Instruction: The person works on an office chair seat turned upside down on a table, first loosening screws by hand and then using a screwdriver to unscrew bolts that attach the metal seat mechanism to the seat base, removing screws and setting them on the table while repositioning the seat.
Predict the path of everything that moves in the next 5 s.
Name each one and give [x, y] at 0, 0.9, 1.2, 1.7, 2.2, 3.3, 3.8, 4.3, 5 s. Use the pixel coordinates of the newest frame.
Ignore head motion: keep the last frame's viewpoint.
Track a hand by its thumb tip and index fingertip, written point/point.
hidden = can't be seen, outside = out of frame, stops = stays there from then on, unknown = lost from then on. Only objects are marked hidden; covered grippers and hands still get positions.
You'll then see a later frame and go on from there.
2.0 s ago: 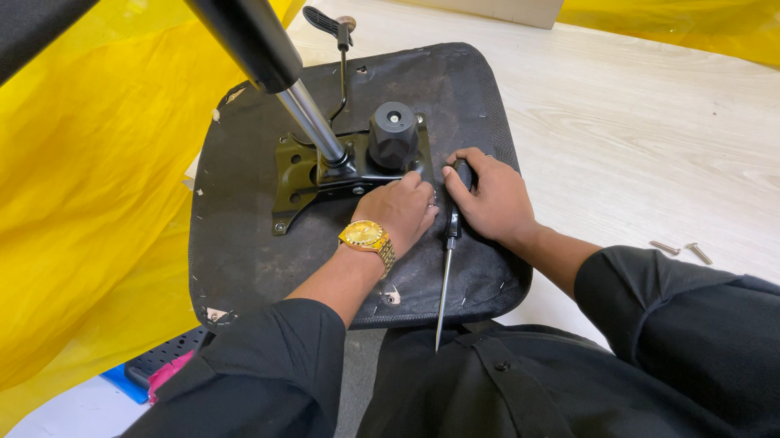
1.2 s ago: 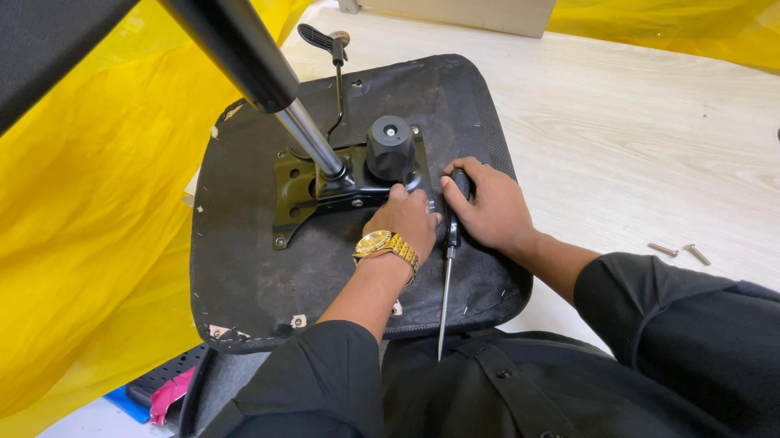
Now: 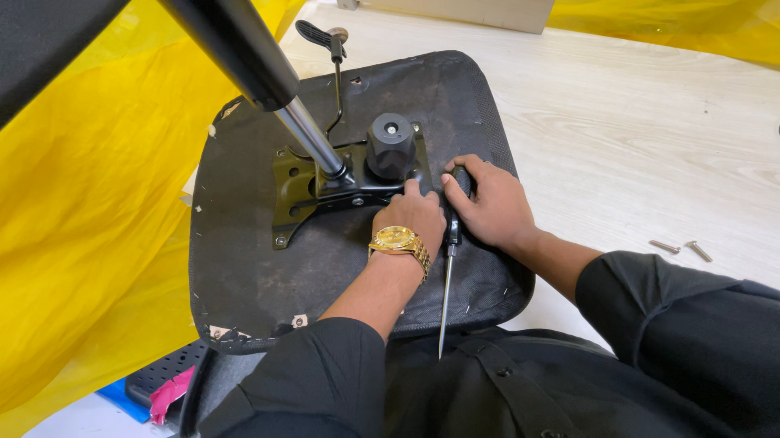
left hand: [441, 212]/[428, 208] [433, 217]/[426, 211] [437, 218]/[427, 212] [439, 212]/[429, 215] [445, 212]/[430, 214] [436, 218]/[428, 222] [429, 226]/[427, 220] [430, 225]/[425, 218] [414, 230]/[415, 204]
right hand: [447, 179]/[454, 168] [449, 178]/[455, 168] [448, 178]/[454, 168] [448, 177]/[454, 168] [450, 181]/[449, 173] [440, 216]/[437, 206] [433, 223]/[429, 209] [430, 225]/[426, 208] [436, 225]/[446, 207]

